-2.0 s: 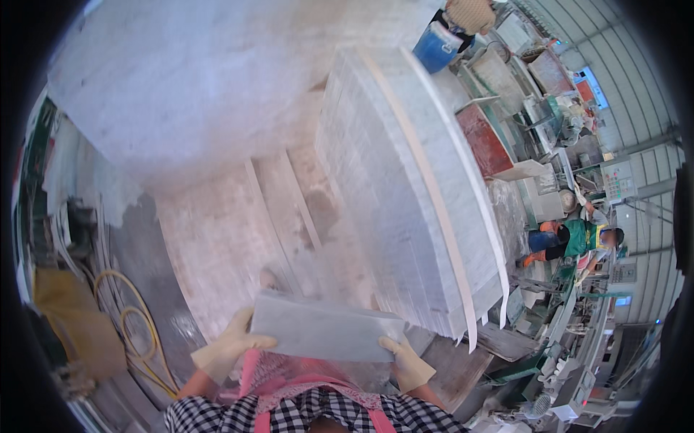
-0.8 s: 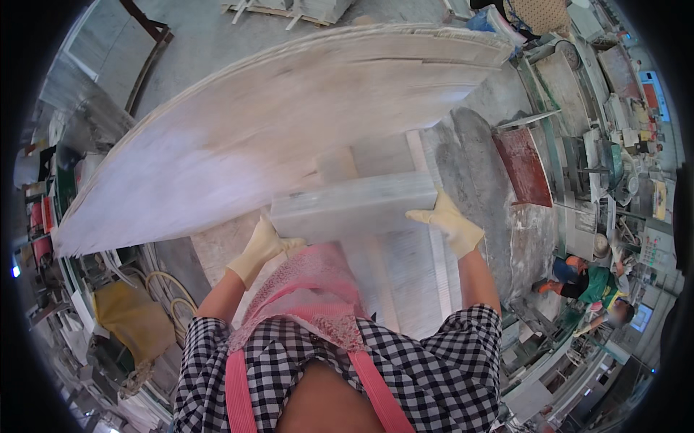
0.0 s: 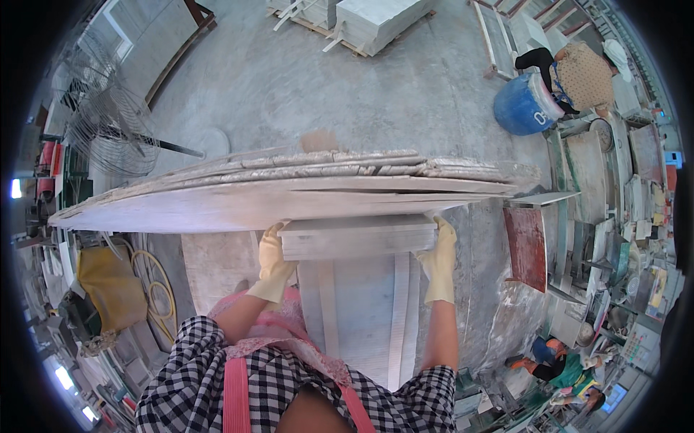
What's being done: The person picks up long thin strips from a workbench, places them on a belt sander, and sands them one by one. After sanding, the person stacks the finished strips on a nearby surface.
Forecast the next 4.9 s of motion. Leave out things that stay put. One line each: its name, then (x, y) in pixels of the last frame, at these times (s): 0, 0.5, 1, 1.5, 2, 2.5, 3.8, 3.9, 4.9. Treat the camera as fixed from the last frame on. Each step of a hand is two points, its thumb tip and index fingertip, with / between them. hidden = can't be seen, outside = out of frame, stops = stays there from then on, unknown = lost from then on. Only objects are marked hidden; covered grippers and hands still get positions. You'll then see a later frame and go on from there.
bundle of grey stone strips: (359, 238) (349, 240) (349, 233) (346, 237) (337, 238) (342, 244) (344, 233) stops
left hand: (301, 240)/(297, 226) (286, 236)/(292, 223) (286, 225)/(292, 220) (288, 238)/(289, 219) (258, 225)/(269, 217) (268, 228)/(264, 208) (282, 238)/(280, 217) (287, 240)/(284, 220) (91, 166)/(96, 176)
right hand: (427, 229)/(432, 215) (431, 228)/(421, 216) (430, 214)/(427, 213) (421, 219)/(415, 216) (402, 226)/(398, 220) (405, 232)/(407, 215) (403, 252)/(419, 246) (388, 291)/(387, 283) (338, 299)/(359, 296)

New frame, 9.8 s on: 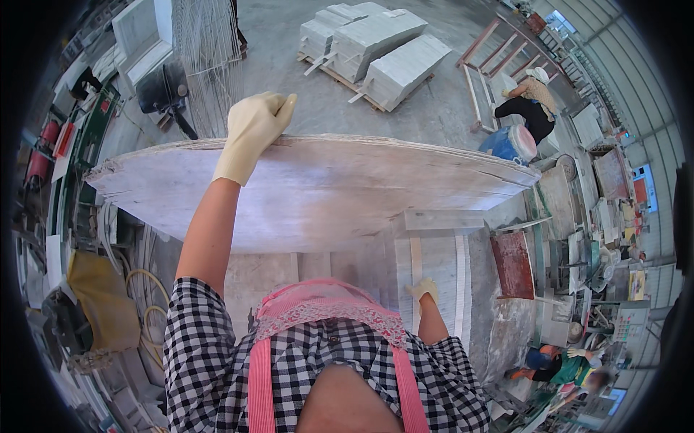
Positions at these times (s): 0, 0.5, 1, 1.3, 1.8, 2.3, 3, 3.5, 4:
left hand: (293, 98)/(277, 114) (285, 96)/(268, 111) (277, 95)/(262, 108) (277, 95)/(263, 107) (278, 94)/(265, 105) (278, 94)/(264, 108) (276, 90)/(263, 101) (274, 85)/(255, 101) (273, 82)/(253, 99)
right hand: (404, 288)/(426, 281) (400, 285)/(415, 283) (397, 285)/(418, 281) (397, 285)/(417, 280) (397, 286)/(417, 280) (397, 284)/(418, 278) (394, 283)/(412, 277) (392, 278)/(409, 271) (397, 275)/(410, 269)

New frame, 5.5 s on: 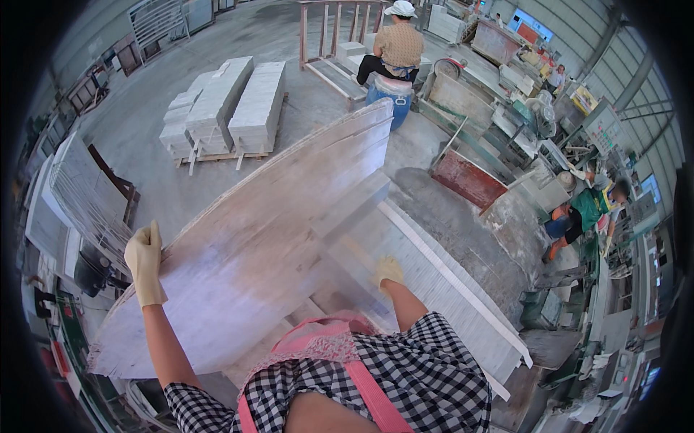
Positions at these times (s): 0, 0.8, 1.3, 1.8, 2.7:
left hand: (154, 222)/(152, 239) (148, 238)/(149, 258) (145, 246)/(143, 267) (157, 233)/(153, 250) (181, 208)/(176, 211)
right hand: (369, 280)/(380, 263) (371, 273)/(379, 272) (370, 266)/(375, 265) (384, 257)/(389, 258) (391, 386)/(398, 383)

